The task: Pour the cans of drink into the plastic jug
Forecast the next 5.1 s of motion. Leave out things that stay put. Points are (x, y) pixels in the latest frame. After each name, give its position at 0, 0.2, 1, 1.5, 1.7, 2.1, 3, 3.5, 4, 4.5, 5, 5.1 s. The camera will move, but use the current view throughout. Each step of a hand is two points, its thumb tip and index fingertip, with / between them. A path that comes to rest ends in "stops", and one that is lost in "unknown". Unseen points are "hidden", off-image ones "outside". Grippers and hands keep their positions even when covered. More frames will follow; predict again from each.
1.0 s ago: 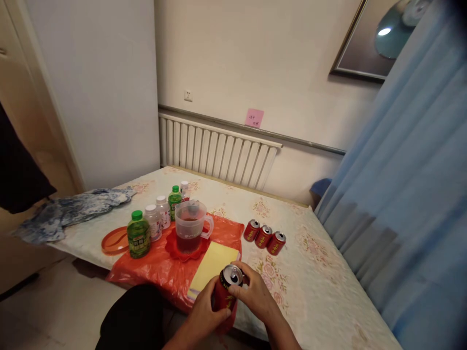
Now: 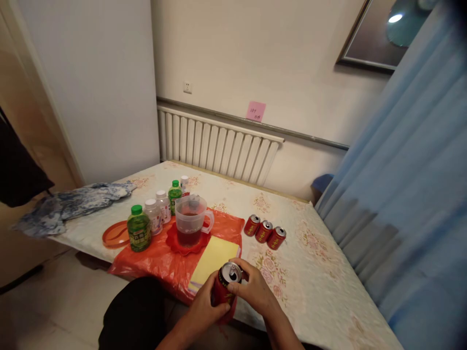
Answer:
red can with black rim: (226, 285) (223, 283) (185, 276) (171, 271) (170, 271) (176, 272) (197, 277) (200, 281) stops
clear plastic jug: (190, 222) (190, 222) (190, 222) (188, 221) (190, 214) (208, 221) (245, 269) (248, 275) stops
left hand: (223, 306)/(226, 270) (222, 304)/(224, 270) (185, 292)/(183, 265) (173, 284)/(170, 261) (172, 284)/(167, 262) (178, 286)/(171, 260) (200, 294)/(190, 263) (200, 298)/(193, 266) (203, 299)/(197, 266) stops
right hand: (228, 287)/(228, 264) (226, 286)/(225, 261) (208, 212)/(205, 219) (204, 209)/(205, 218) (207, 199)/(208, 209) (223, 198)/(229, 210) (258, 239)/(266, 256) (260, 246)/(268, 260) (260, 248)/(269, 262) (257, 249)/(269, 263) stops

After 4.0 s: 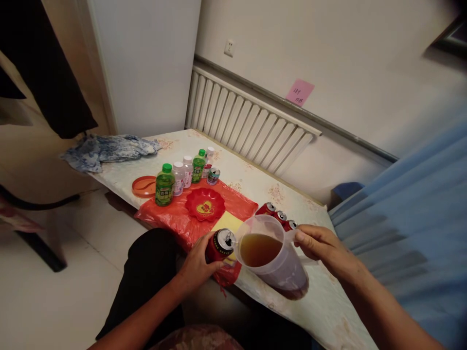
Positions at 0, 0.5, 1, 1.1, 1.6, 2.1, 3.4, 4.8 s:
right hand: (295, 234)/(298, 249) (292, 234)/(298, 250) (290, 233)/(298, 249) (289, 233)/(297, 249) (289, 233)/(298, 249) (290, 233)/(300, 249) (287, 235)/(298, 250) (283, 235)/(295, 250)

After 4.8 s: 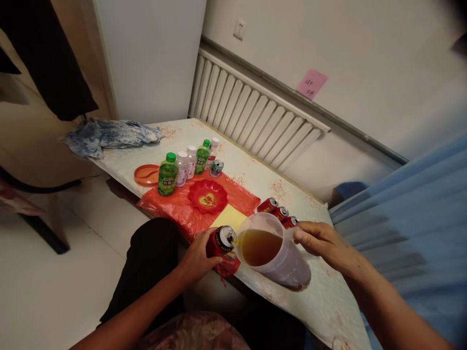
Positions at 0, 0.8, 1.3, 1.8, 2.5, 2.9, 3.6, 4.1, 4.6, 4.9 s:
red can with black rim: (221, 242) (221, 242) (220, 239) (214, 238) (206, 235) (210, 230) (243, 244) (283, 247) (305, 245) (310, 239)
clear plastic jug: (274, 253) (273, 253) (266, 248) (250, 202) (215, 182) stops
left hand: (219, 256)/(218, 229) (219, 257)/(218, 229) (217, 254)/(216, 226) (215, 251)/(211, 226) (204, 250)/(204, 224) (209, 243)/(207, 219) (237, 257)/(239, 229) (244, 236)/(244, 227) (241, 228)/(242, 221) (240, 228)/(241, 221)
right hand: (293, 232)/(303, 248) (292, 232)/(302, 247) (293, 230)/(298, 245) (280, 187)/(283, 202) (237, 181)/(236, 188) (246, 185)/(243, 188) (241, 254)/(244, 226) (282, 247)/(285, 234) (303, 244)/(308, 239) (307, 237)/(314, 235)

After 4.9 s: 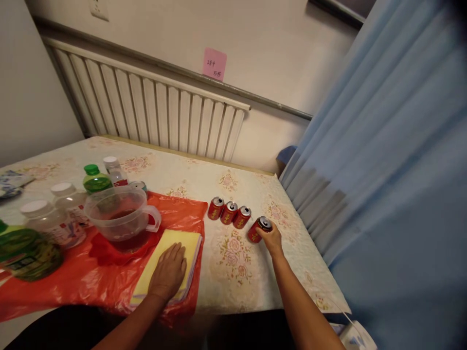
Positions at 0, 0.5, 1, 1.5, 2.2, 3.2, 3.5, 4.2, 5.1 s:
left hand: (184, 259)/(185, 248) (184, 259)/(186, 248) (185, 259)/(185, 248) (185, 259)/(186, 248) (185, 259)/(186, 248) (179, 265)/(184, 254) (174, 271)/(179, 258) (88, 305)/(102, 298) unknown
right hand: (258, 228)/(264, 220) (253, 223)/(262, 215) (254, 233)/(258, 225) (255, 232)/(258, 224) (255, 233)/(258, 223) (252, 256)/(252, 251) (245, 264)/(243, 260) (233, 257)/(233, 253) (129, 199)/(132, 184)

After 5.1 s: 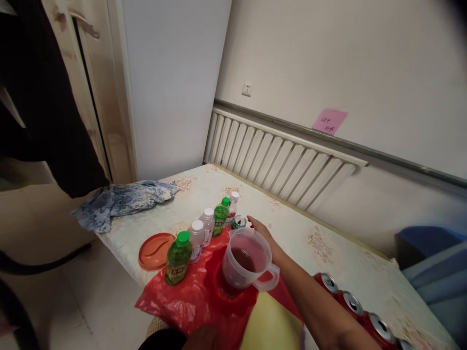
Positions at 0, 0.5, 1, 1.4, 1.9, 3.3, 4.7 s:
green can: (239, 224) (239, 224) (275, 238) (301, 290) outside outside outside
right hand: (246, 232)/(247, 217) (239, 228)/(240, 216) (276, 242)/(280, 226) (315, 306)/(313, 272) outside outside outside

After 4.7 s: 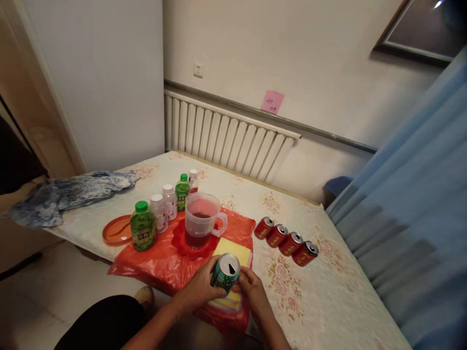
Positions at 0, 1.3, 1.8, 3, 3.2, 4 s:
clear plastic jug: (201, 220) (201, 220) (199, 214) (238, 237) (235, 238) (229, 239)
green can: (225, 273) (203, 259) (200, 262) (201, 232) stops
left hand: (221, 293)/(228, 258) (196, 279)/(209, 246) (193, 282)/(206, 250) (198, 245)/(204, 224) stops
right hand: (238, 275)/(235, 269) (227, 216)/(217, 224) (220, 203)/(217, 217) (256, 211)/(265, 230) (249, 212)/(260, 230) (236, 213)/(250, 228)

